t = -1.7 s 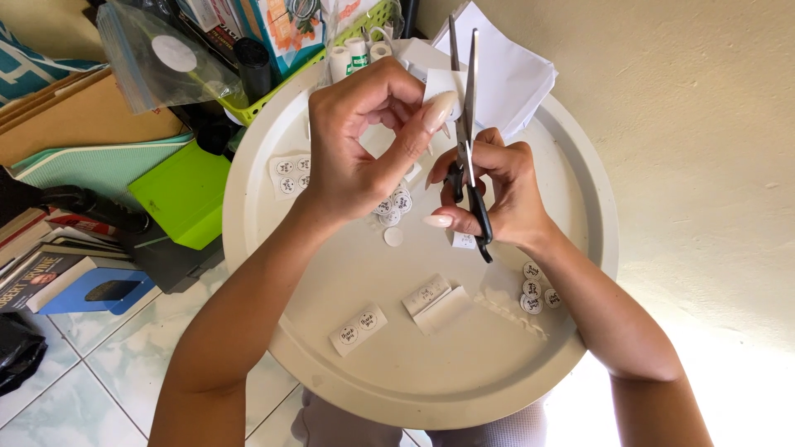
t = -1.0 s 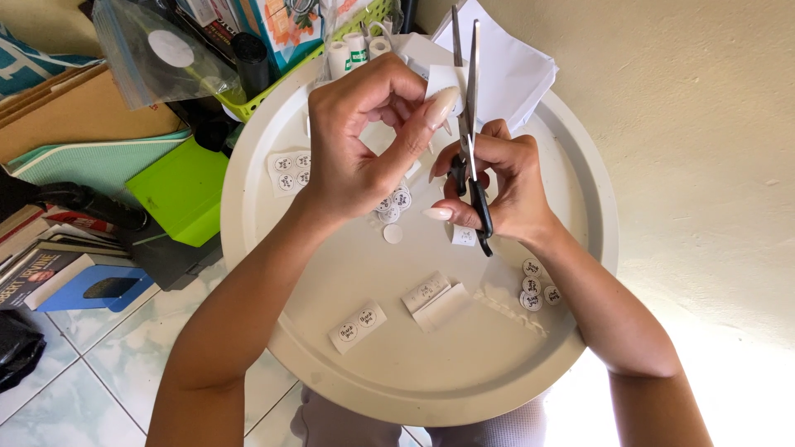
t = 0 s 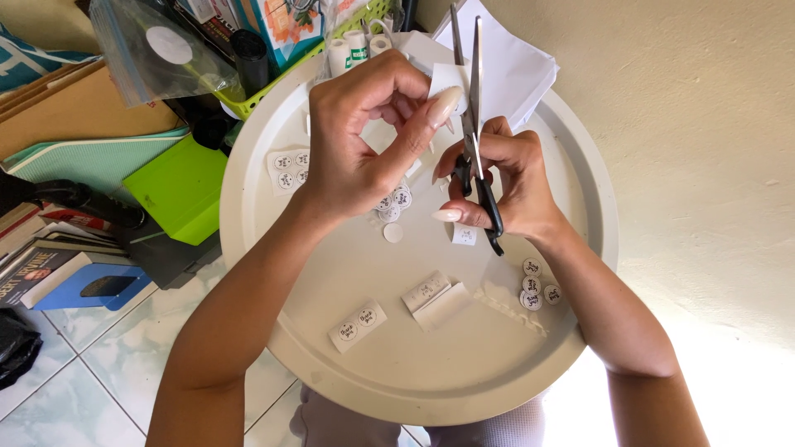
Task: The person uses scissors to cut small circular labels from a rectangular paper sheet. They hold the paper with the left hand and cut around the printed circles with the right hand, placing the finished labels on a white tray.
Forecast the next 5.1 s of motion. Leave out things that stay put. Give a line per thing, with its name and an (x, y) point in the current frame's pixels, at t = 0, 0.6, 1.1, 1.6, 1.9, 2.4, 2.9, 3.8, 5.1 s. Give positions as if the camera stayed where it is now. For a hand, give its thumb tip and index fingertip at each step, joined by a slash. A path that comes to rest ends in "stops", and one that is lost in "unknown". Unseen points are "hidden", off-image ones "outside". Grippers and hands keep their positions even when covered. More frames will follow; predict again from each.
small white printed paper label: (450, 89) (448, 87) (447, 87) (448, 86) (446, 87) (441, 86) (436, 88) (433, 91) (424, 91)
left hand: (447, 98)/(423, 125) (444, 97)/(421, 121) (446, 98)/(423, 120) (446, 97)/(419, 122) (441, 97)/(418, 121) (438, 92)/(415, 117) (437, 96)/(414, 122) (428, 91)/(409, 118) (414, 86)/(401, 110)
right hand: (438, 213)/(444, 182) (434, 210)/(446, 179) (435, 211)/(444, 180) (438, 213)/(446, 184) (442, 217)/(449, 185) (443, 216)/(452, 184) (444, 216)/(465, 190) (444, 218)/(455, 187) (437, 215)/(458, 189)

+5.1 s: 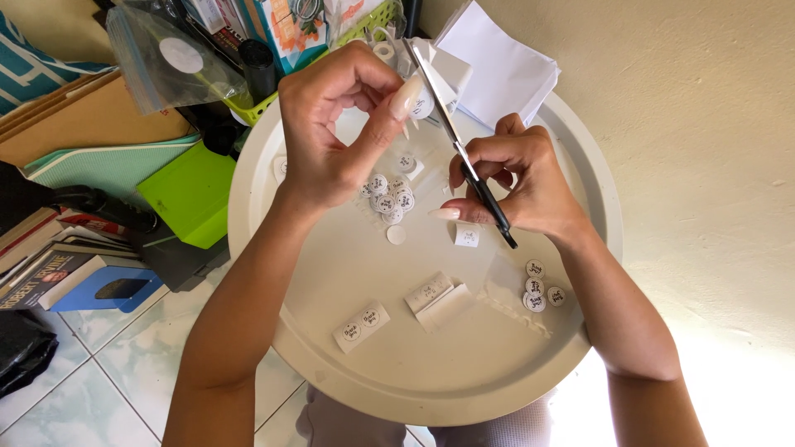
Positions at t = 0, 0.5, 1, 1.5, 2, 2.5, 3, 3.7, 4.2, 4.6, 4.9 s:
small white printed paper label: (420, 96) (429, 88) (437, 106) (436, 111) (435, 111) (434, 109) (430, 107) (424, 107) (421, 106) stops
left hand: (410, 91)/(398, 114) (428, 96)/(411, 116) (442, 117)/(422, 133) (441, 119)/(418, 137) (439, 119)/(417, 135) (438, 115)/(412, 133) (430, 107)/(408, 129) (423, 107)/(408, 121) (420, 102)/(405, 119) (414, 102)/(404, 114) (411, 100)/(401, 113)
right hand: (437, 217)/(458, 191) (425, 207)/(444, 185) (447, 218)/(441, 184) (450, 220)/(456, 191) (453, 222)/(458, 189) (452, 217)/(461, 188) (451, 216)/(463, 189) stops

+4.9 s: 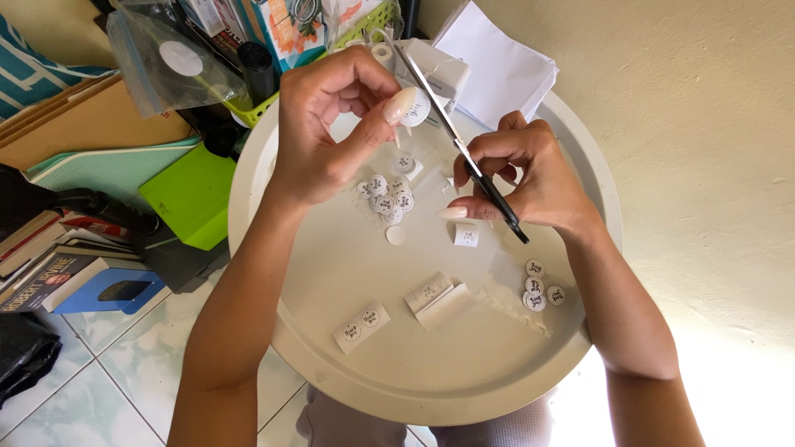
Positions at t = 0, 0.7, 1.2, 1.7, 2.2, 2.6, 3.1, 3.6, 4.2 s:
left hand: (407, 101)/(398, 114) (419, 114)/(408, 130) (431, 117)/(407, 141) (425, 117)/(409, 140) (427, 117)/(407, 141) (429, 116)/(409, 143) (426, 120)/(410, 143) (427, 116)/(411, 141) (419, 117)/(407, 137)
right hand: (445, 216)/(466, 190) (431, 218)/(453, 195) (430, 223)/(443, 192) (433, 218)/(446, 192) (431, 222)/(446, 189) (430, 221)/(445, 190) (433, 224)/(447, 192) stops

